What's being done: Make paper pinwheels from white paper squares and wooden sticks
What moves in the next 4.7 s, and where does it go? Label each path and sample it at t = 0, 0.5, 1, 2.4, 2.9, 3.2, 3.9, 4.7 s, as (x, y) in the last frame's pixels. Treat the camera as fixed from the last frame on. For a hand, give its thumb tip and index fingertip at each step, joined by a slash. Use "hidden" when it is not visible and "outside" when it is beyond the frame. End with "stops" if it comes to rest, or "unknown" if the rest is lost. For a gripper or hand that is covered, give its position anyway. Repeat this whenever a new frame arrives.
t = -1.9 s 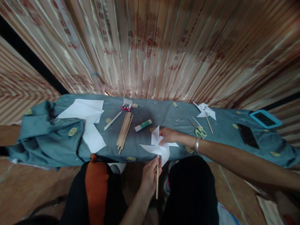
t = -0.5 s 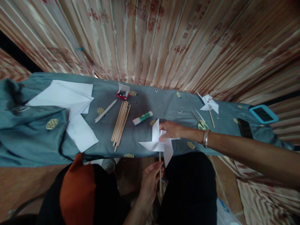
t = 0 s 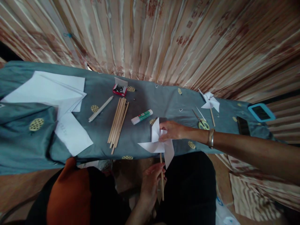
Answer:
large white paper pinwheel on a wooden stick: (159, 141) (159, 141) (159, 141) (159, 141) (161, 140) (164, 142) (165, 139) (171, 100)
left hand: (165, 165)/(165, 165) (165, 162)/(165, 166) (166, 162)/(166, 167) (163, 165)/(163, 165) (165, 165)/(163, 163) (168, 165)/(163, 161) (172, 172)/(165, 161) (173, 129)/(165, 124)
right hand: (161, 141)/(160, 136) (160, 141)/(160, 137) (160, 140)/(160, 137) (160, 141)/(159, 137) (182, 138)/(182, 130) (173, 156)/(174, 148) (178, 156)/(174, 147) (198, 109)/(189, 109)

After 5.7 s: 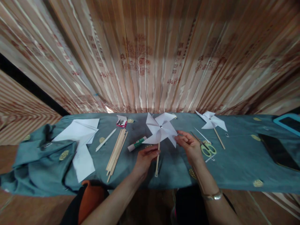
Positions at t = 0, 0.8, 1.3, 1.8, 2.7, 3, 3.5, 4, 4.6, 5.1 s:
large white paper pinwheel on a wooden stick: (161, 128) (159, 127) (158, 127) (159, 129) (177, 151) (175, 148) (176, 149) (176, 148) (175, 147) (159, 130)
left hand: (162, 151)/(160, 147) (162, 153)/(160, 149) (161, 153)/(159, 148) (160, 155)/(158, 149) (164, 175)/(164, 169) (163, 172)/(163, 167) (164, 174)/(164, 168) (165, 174)/(165, 165) (165, 175)/(166, 168) (158, 158)/(157, 152)
right hand: (175, 136)/(177, 133) (164, 144)/(164, 147) (164, 145)/(166, 151) (179, 136)/(175, 134) (191, 135)/(181, 128) (184, 140)/(180, 129) (179, 144)/(175, 132) (176, 142)/(173, 133) (178, 140)/(173, 131) (172, 146)/(172, 140)

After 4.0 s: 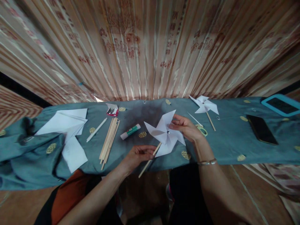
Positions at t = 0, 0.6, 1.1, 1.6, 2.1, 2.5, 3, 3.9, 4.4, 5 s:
large white paper pinwheel on a wooden stick: (168, 133) (167, 132) (150, 116) (150, 117) (156, 126) (155, 125) (156, 124) (162, 132) (163, 130) (159, 126)
left hand: (157, 158)/(158, 150) (157, 159)/(159, 153) (150, 144)/(149, 138) (152, 145)/(152, 136) (152, 154)/(153, 143) (152, 154)/(153, 143) (153, 152)/(154, 142) (154, 159)/(153, 157) (155, 158)/(156, 148) (154, 153)/(153, 143)
right hand: (168, 127)/(166, 118) (170, 124)/(166, 117) (164, 131)/(164, 126) (151, 136)/(154, 134) (179, 116)/(175, 113) (166, 140)/(174, 111) (161, 141)/(172, 110) (169, 122)/(166, 116) (166, 126)/(167, 122) (165, 126)/(164, 122)

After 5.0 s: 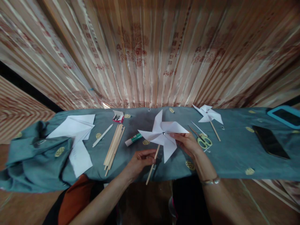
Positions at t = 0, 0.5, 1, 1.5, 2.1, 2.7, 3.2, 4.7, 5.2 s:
large white paper pinwheel on a wooden stick: (164, 134) (159, 130) (147, 119) (150, 117) (160, 124) (155, 120) stops
left hand: (159, 162)/(158, 151) (158, 158)/(156, 154) (149, 146)/(147, 141) (152, 147)/(151, 143) (155, 154)/(155, 150) (152, 149)/(151, 145) (152, 151)/(151, 147) (152, 149)/(151, 144) (153, 150)/(154, 147)
right hand: (170, 135)/(169, 131) (163, 135)/(163, 130) (145, 158)/(148, 158) (143, 156)/(145, 162) (177, 127)/(175, 126) (158, 138)/(159, 144) (170, 136)/(169, 139) (159, 142)/(159, 144) (151, 149)/(151, 149)

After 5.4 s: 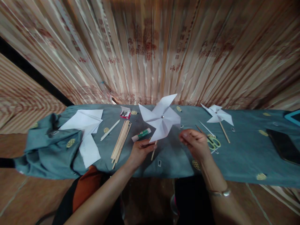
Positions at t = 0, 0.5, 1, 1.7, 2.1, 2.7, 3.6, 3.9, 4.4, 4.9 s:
right hand: (180, 133)/(180, 136) (184, 128)/(184, 127) (177, 132)/(177, 135) (164, 138)/(165, 142) (159, 143)/(160, 146) (183, 128)/(184, 126) (169, 136)/(167, 142) (167, 138)/(167, 143) (168, 137)/(167, 140) (161, 140)/(162, 145)

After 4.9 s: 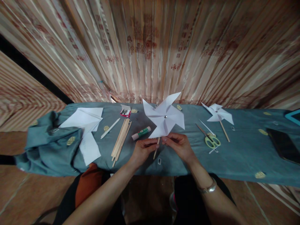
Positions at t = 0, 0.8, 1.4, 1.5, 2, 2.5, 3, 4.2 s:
large white paper pinwheel on a wooden stick: (165, 117) (165, 120) (161, 116) (162, 116) (162, 116) (163, 117) (164, 118) (173, 126)
left hand: (162, 146)/(162, 142) (159, 149)/(158, 144) (158, 145)/(157, 140) (158, 145)/(157, 140) (158, 145)/(157, 140) (161, 146)/(161, 142) (162, 147)/(162, 142) (170, 155)/(169, 150)
right hand: (161, 139)/(162, 143) (181, 127)/(182, 127) (170, 133)/(171, 135) (168, 134)/(169, 136) (167, 135)/(168, 137) (163, 136)/(163, 138) (158, 140)/(160, 141) (175, 133)/(173, 131)

